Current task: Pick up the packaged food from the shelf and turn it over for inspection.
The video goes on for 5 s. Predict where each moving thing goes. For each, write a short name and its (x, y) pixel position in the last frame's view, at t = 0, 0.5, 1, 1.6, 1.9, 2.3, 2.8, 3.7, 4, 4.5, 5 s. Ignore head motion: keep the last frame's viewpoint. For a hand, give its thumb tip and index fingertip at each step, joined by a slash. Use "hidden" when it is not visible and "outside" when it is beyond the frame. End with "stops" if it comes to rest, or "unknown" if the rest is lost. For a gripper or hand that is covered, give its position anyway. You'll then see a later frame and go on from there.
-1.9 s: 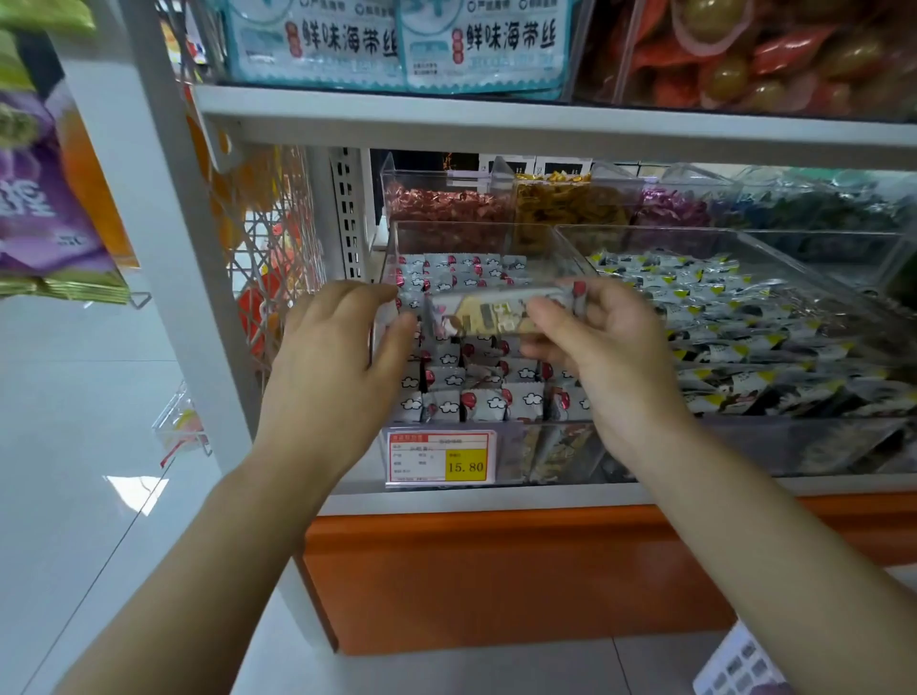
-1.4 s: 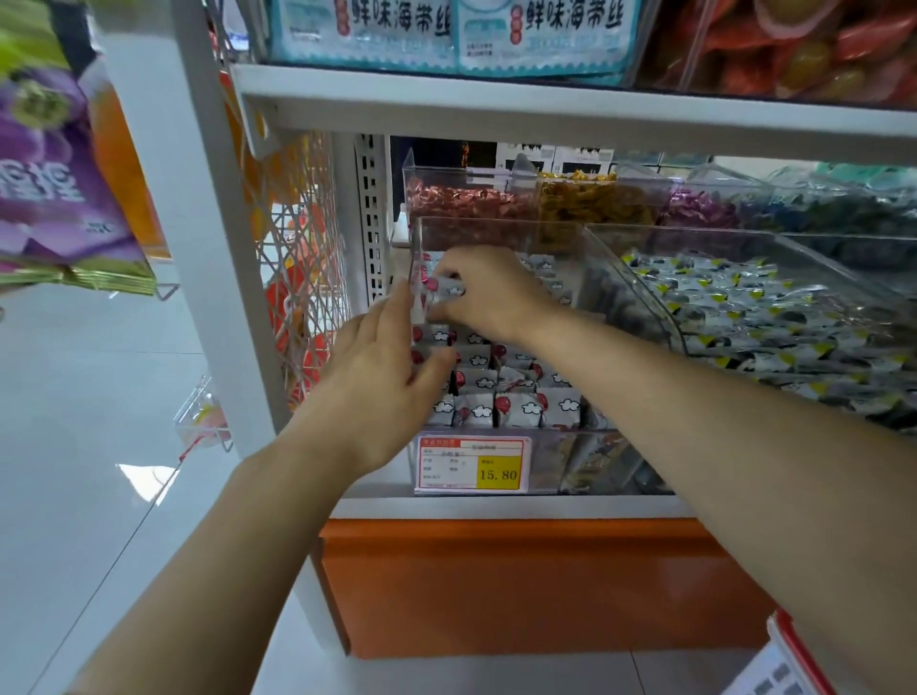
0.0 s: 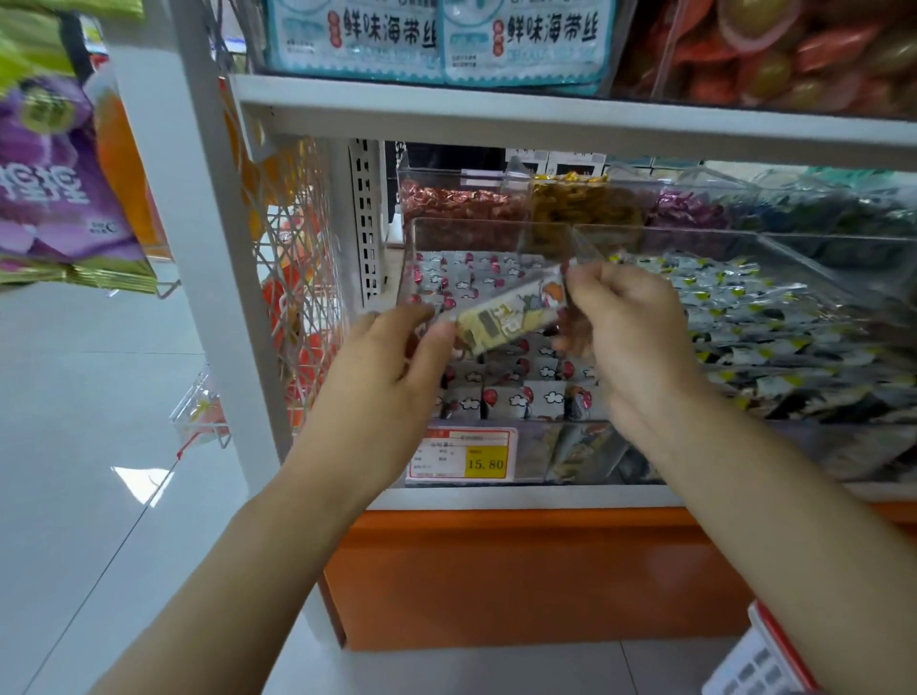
cartoon-printed snack bar packet: (502, 315) (521, 339) (543, 349) (522, 327) (546, 358) (551, 363) (554, 388) (533, 338) (556, 307) (540, 281) (434, 269)
left hand: (449, 316)/(451, 307) (447, 300)/(452, 364) (490, 354)/(500, 387) (457, 340)/(461, 372) (476, 368)/(511, 359) (496, 357)/(503, 308) (524, 372)/(508, 368) (457, 300)/(474, 324) (454, 311)/(440, 265) (472, 317)/(433, 301) (460, 335)/(455, 283)
right hand: (570, 267)/(550, 289) (589, 349)/(575, 339) (622, 321)/(604, 327) (596, 339)/(590, 308) (616, 320)/(597, 347) (588, 350)/(568, 333) (577, 340)/(572, 368) (557, 351)/(559, 309) (588, 308)/(605, 290) (560, 279)/(582, 263) (422, 281)/(424, 251)

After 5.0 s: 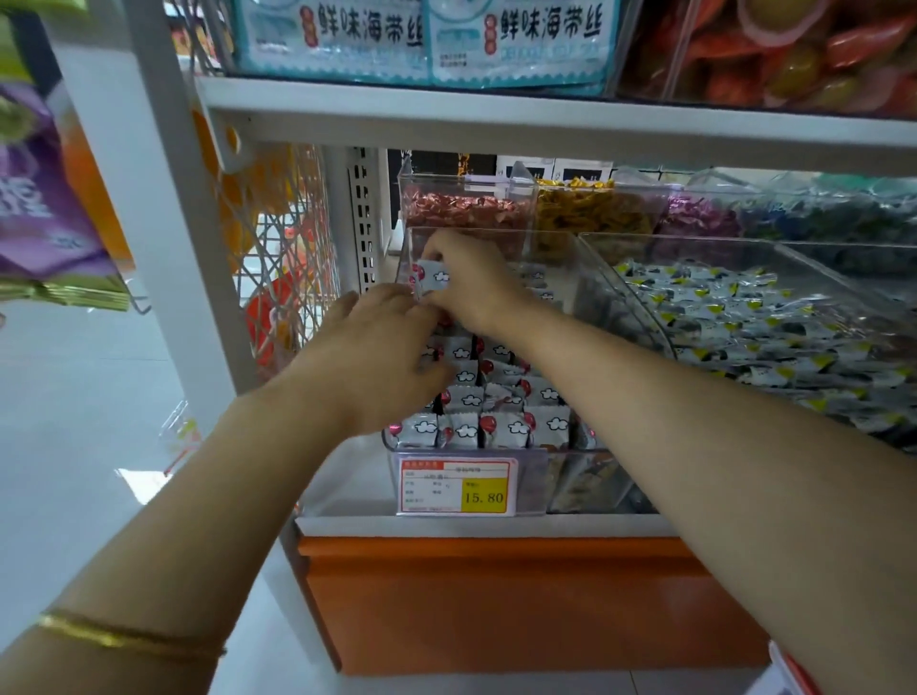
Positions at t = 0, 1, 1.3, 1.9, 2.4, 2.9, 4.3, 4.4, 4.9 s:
cartoon-printed snack bar packet: hidden (428, 281) (469, 262) (497, 410) (529, 388) (520, 416) (529, 425) (527, 427) (525, 416)
left hand: (456, 353)/(451, 296) (421, 365)/(390, 290) (425, 346)/(372, 260) (412, 374)/(450, 432) (445, 393)/(461, 403) (455, 404)/(478, 376) (495, 414)/(490, 359) (472, 399)/(481, 366) (472, 388)/(480, 393)
right hand: (418, 293)/(421, 262) (420, 243)/(418, 247) (524, 224)/(521, 224) (591, 416)/(547, 389) (609, 407)/(598, 372) (587, 414)/(567, 380) (593, 380)/(565, 427) (599, 382)/(563, 422) (575, 399)/(544, 356)

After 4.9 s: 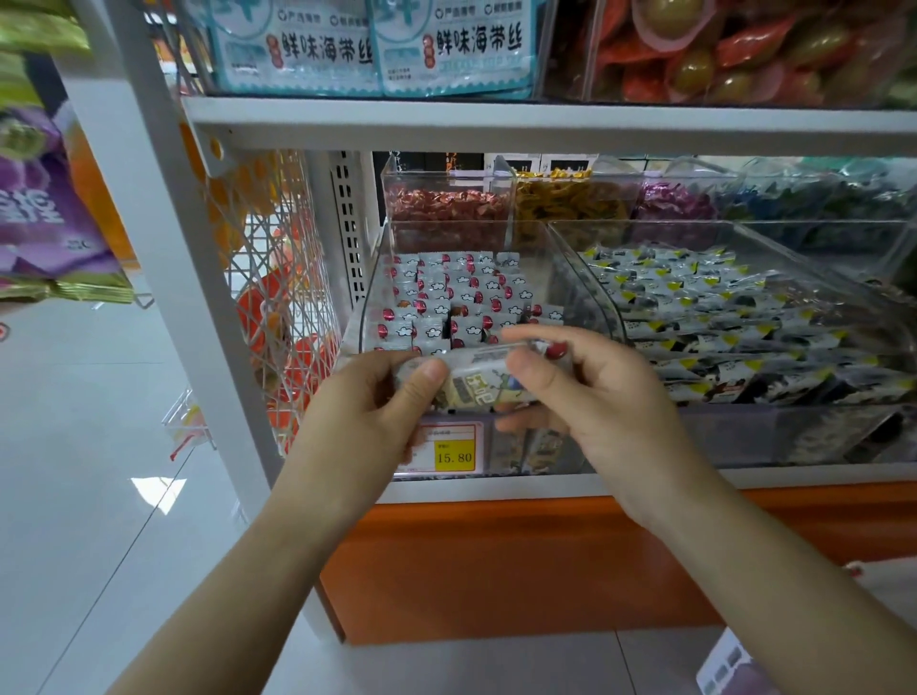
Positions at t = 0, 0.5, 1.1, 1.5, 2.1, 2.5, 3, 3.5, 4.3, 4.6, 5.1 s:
cartoon-printed snack bar packet: (480, 378) (532, 258) (481, 234) (410, 252) hidden hidden hidden hidden hidden hidden hidden
cartoon-printed snack bar packet: hidden hidden hidden hidden (389, 266) (392, 272) (385, 250) (438, 280) (481, 348) (503, 350) (490, 361)
left hand: (434, 356)/(445, 363) (484, 260)/(429, 241) (489, 292)/(449, 280) (470, 314)/(436, 276) (404, 319)/(367, 266) (411, 319)/(370, 263) (408, 310)/(366, 258) (386, 320)/(368, 285) (386, 334)/(417, 396) (434, 372)/(453, 398) (416, 350)/(456, 375)
right hand: (514, 357)/(496, 326) (550, 229)/(555, 227) (487, 207)/(501, 207) (389, 263)/(402, 253) (415, 241)/(400, 247) (403, 256)/(407, 256) (399, 219)/(403, 230) (524, 247)/(514, 260) (541, 354)/(533, 324) (567, 338)/(549, 323) (543, 341)/(532, 321)

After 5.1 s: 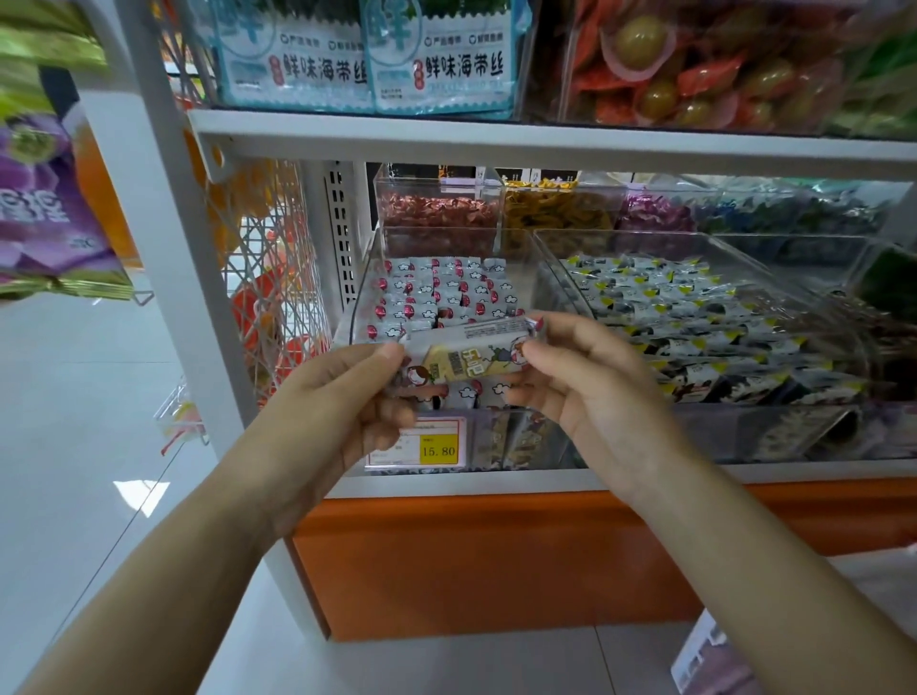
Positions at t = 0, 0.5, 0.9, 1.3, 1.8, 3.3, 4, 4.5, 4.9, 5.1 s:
cartoon-printed snack bar packet: (466, 353) (463, 374) (473, 399) (462, 394) (455, 394) (394, 272) hidden hidden hidden hidden
cartoon-printed snack bar packet: hidden hidden hidden hidden hidden hidden (395, 254) (472, 307) (471, 335) (467, 332)
left hand: (403, 347)/(440, 371) (415, 369)/(427, 333) (445, 374)/(434, 371) (451, 366)/(435, 368) (433, 384)/(440, 336) (416, 302)/(397, 255) (409, 310)/(389, 259) (411, 313)/(388, 276) (398, 320)/(415, 350) (389, 318)/(400, 365)
right hand: (521, 341)/(512, 323) (506, 360)/(503, 345) (508, 353)/(515, 371) (501, 359)/(506, 388) (505, 378)/(486, 394) (386, 265)/(394, 271) (394, 218)/(396, 224) (520, 276)/(510, 286) (539, 326)/(536, 321) (547, 342)/(539, 333)

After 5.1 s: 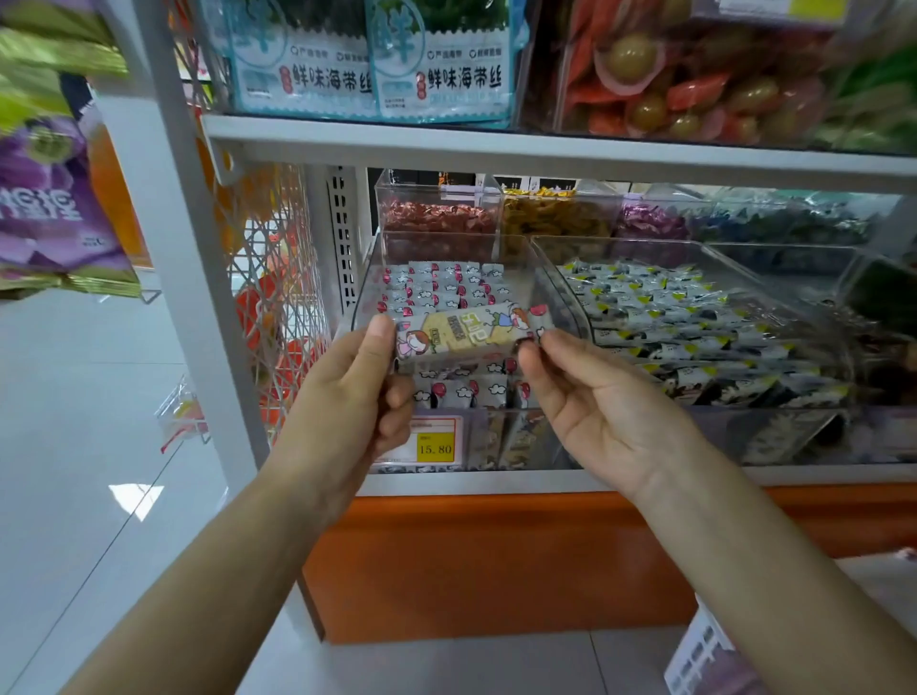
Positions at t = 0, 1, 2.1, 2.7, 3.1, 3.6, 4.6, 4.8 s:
cartoon-printed snack bar packet: (464, 331) (460, 355) (481, 383) (512, 263) (468, 218) (407, 242) hidden hidden
left hand: (390, 317)/(400, 362) (416, 349)/(430, 349) (452, 379)/(449, 362) (441, 268)/(433, 265) (467, 262)/(418, 273) (462, 286)/(418, 273) (393, 384)/(351, 309) (399, 412)/(348, 321)
right hand: (541, 342)/(534, 333) (511, 353)/(509, 336) (517, 343)/(515, 366) (536, 253)/(528, 255) (473, 199)/(491, 192) (409, 227)/(418, 211) (399, 378)/(400, 366) (388, 379)/(398, 379)

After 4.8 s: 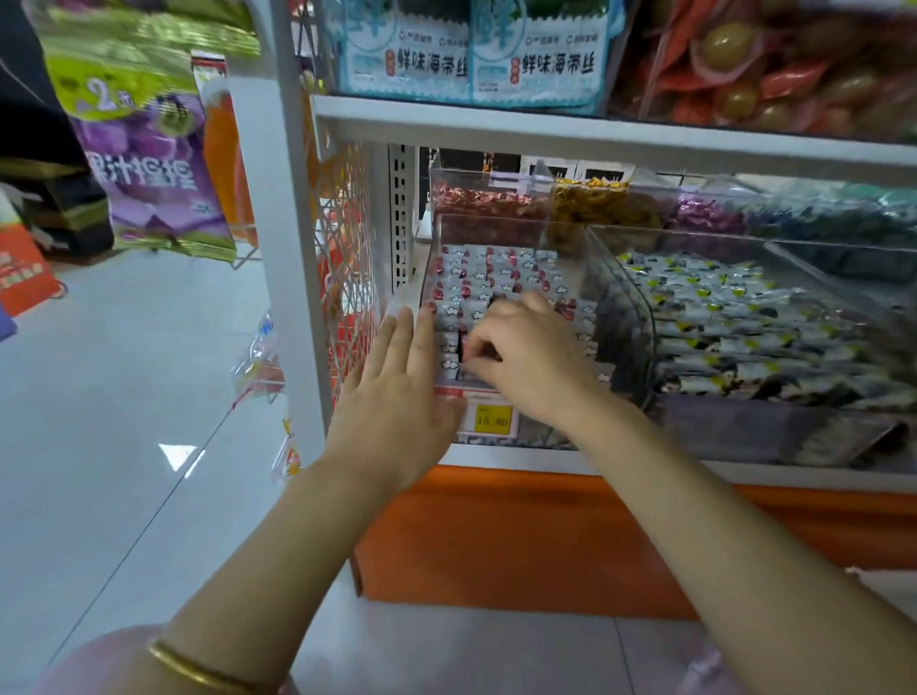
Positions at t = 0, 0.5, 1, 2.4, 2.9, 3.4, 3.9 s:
cartoon-printed snack bar packet: (473, 365) (523, 311) (507, 355) (518, 361) (511, 373) (517, 395) (508, 375)
left hand: (463, 384)/(419, 296) (473, 351)/(424, 282) (444, 325)/(465, 359) (457, 374)/(467, 346) (465, 362)/(473, 325) (488, 360)/(470, 382) (474, 353)/(471, 367)
right hand: (452, 353)/(461, 354) (586, 254)/(578, 269) (573, 350)/(563, 330) (582, 353)/(574, 341) (551, 370)/(545, 346) (552, 361)/(550, 374) (560, 360)/(538, 362)

